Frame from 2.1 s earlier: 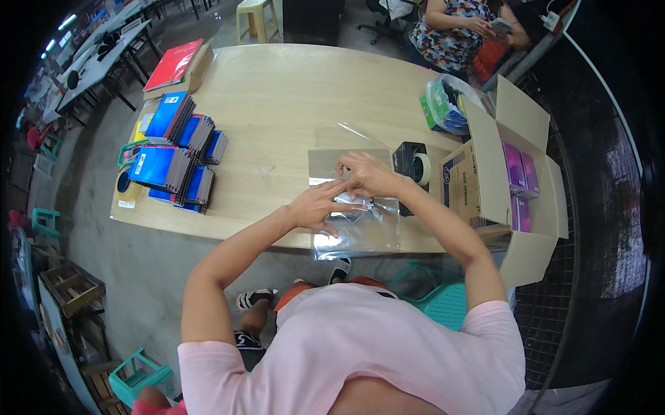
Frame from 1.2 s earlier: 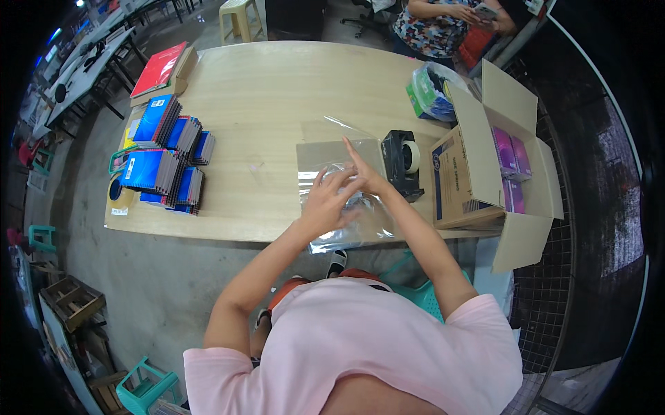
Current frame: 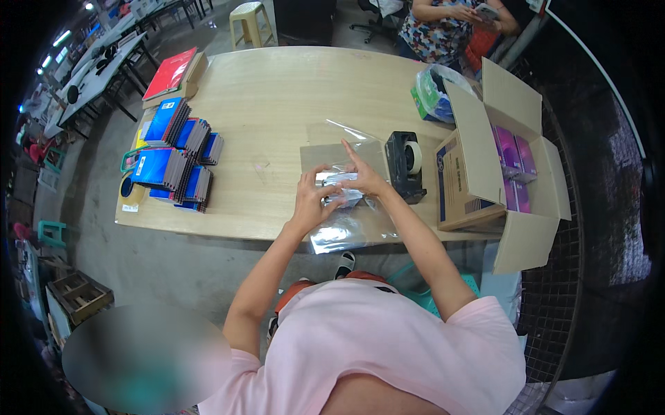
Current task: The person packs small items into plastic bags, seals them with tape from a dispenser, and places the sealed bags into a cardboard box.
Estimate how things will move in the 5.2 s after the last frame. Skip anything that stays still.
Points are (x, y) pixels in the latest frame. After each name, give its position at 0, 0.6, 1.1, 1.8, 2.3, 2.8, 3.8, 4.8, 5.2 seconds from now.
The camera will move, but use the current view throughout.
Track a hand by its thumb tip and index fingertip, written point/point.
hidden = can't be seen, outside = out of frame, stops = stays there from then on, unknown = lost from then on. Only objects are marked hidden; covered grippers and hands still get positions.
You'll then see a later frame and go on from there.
purple spiral notebook bundle in clear wrap: (341, 190) (348, 184) (369, 190) (354, 164) (348, 172) (349, 174) (369, 169) (358, 175) (359, 180)
left hand: (342, 201)/(337, 190) (349, 186)/(339, 190) (363, 183)/(356, 184) (354, 169)/(348, 172) (343, 169)/(333, 163) (349, 176)/(347, 167) (365, 168)/(362, 162) (353, 175)/(355, 168) (355, 182)/(357, 180)
right hand: (337, 187)/(345, 140) (356, 177)/(360, 145) (367, 192)/(374, 165) (359, 161)/(365, 133) (351, 174)/(368, 144) (353, 173)/(356, 148) (407, 167)/(412, 162) (411, 205)/(407, 209) (385, 164)/(379, 175)

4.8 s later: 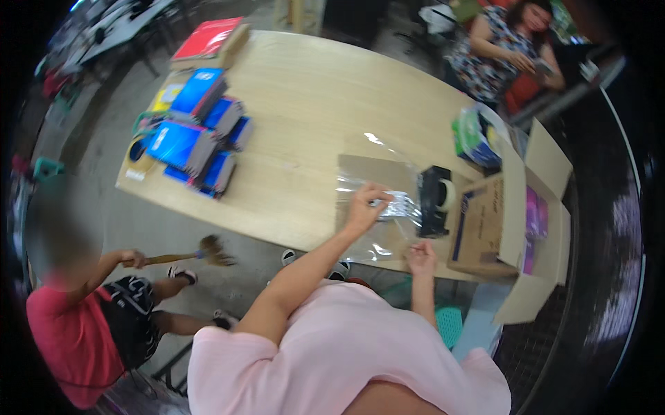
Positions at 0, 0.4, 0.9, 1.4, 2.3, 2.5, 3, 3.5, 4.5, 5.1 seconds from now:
purple spiral notebook bundle in clear wrap: (392, 205) (391, 211) (388, 211) (384, 204) (386, 209) (385, 210) (382, 216) (559, 253) (542, 220) (542, 220)
left hand: (386, 204)/(390, 198) (388, 213)/(391, 211) (387, 214)/(388, 212) (381, 205)/(382, 195) (377, 215)/(383, 207) (376, 217)/(382, 207) (366, 253)/(409, 252) (386, 222)/(390, 178) (349, 240)/(337, 210) (163, 149)/(169, 150)
right hand: (428, 240)/(423, 243) (427, 208)/(418, 216) (398, 220)/(395, 233) (431, 233)/(436, 234) (402, 225)/(398, 230) (387, 218)/(386, 229) (410, 230)/(392, 225) (572, 266)/(578, 259) (470, 329)/(444, 315) (194, 145)/(228, 124)

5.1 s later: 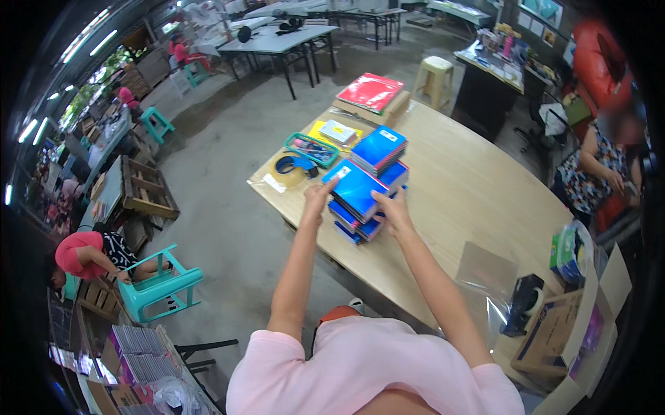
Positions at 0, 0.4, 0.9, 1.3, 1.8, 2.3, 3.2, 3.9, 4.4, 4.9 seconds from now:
stack of blue spiral notebooks: (356, 189) (428, 257) (498, 314) (487, 314) (492, 317) (477, 297) stops
left hand: (340, 180)/(337, 181) (436, 268)/(423, 235) (486, 333)/(495, 294) (475, 328)/(480, 298) (452, 307)/(461, 272) (442, 302)/(459, 259) (444, 302)/(458, 260) (444, 319)/(447, 316) (464, 281)/(465, 276) (464, 259)/(457, 272)
right hand: (374, 192)/(399, 185) (443, 293)/(469, 243) (491, 326)/(508, 307) (475, 320)/(501, 306) (492, 316)/(498, 301) (470, 292)/(477, 276) (467, 291)/(477, 279) (462, 334)/(472, 321) (498, 318)/(499, 316) (499, 312)/(499, 308)

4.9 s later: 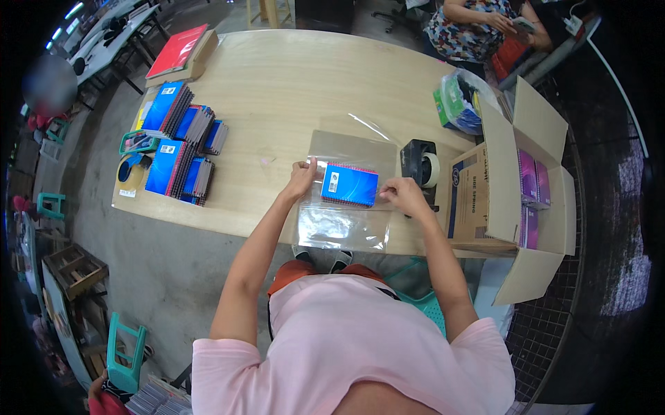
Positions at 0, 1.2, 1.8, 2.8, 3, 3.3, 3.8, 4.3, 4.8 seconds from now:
left hand: (312, 158)/(318, 173) (362, 223)/(364, 193) unknown
right hand: (383, 194)/(382, 190) (336, 161)/(349, 169) (361, 146)/(363, 143) (352, 179)/(347, 177) (350, 183)/(346, 181) (349, 187)/(348, 186) (344, 194)/(345, 186) (346, 203)/(344, 183) (381, 211)/(383, 195)

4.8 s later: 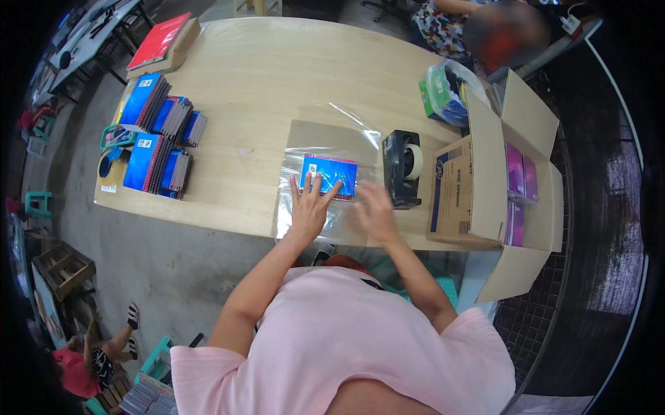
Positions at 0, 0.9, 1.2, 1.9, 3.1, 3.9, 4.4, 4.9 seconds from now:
left hand: (320, 200)/(340, 180) (317, 202)/(338, 182) (317, 202)/(335, 187) (307, 204)/(327, 179) (337, 216)/(309, 173) (310, 207)/(331, 187) (298, 201)/(340, 193) (318, 204)/(344, 183)
right hand: (363, 203)/(365, 187) (385, 215)/(382, 215) (328, 184)/(335, 184) (343, 183)/(356, 163) (324, 204)/(348, 162) (366, 173)/(357, 173) (344, 181)/(341, 176) (338, 183)/(343, 134)

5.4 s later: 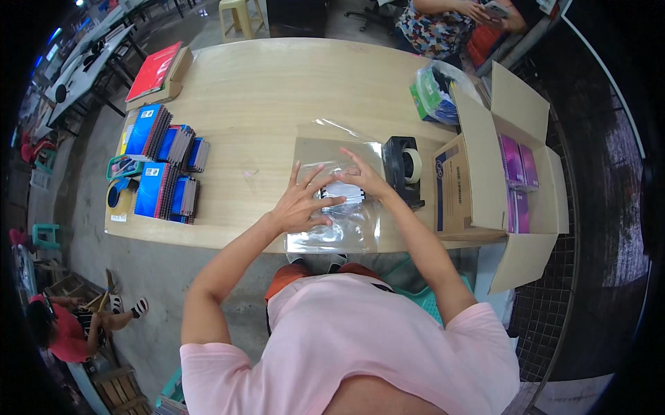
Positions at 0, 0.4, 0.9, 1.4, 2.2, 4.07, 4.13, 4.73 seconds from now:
left hand: (332, 225)/(342, 202) (328, 226)/(343, 201) (325, 226)/(340, 200) (330, 224)/(344, 200) (337, 166)/(330, 146) (342, 203)/(341, 200) stops
right hand: (340, 184)/(343, 150) (420, 187)/(422, 187) (411, 212)/(409, 216) (347, 187)/(356, 138) (364, 191)/(368, 179) (417, 194)/(417, 195) (421, 195)/(420, 197) (389, 217)/(388, 216)

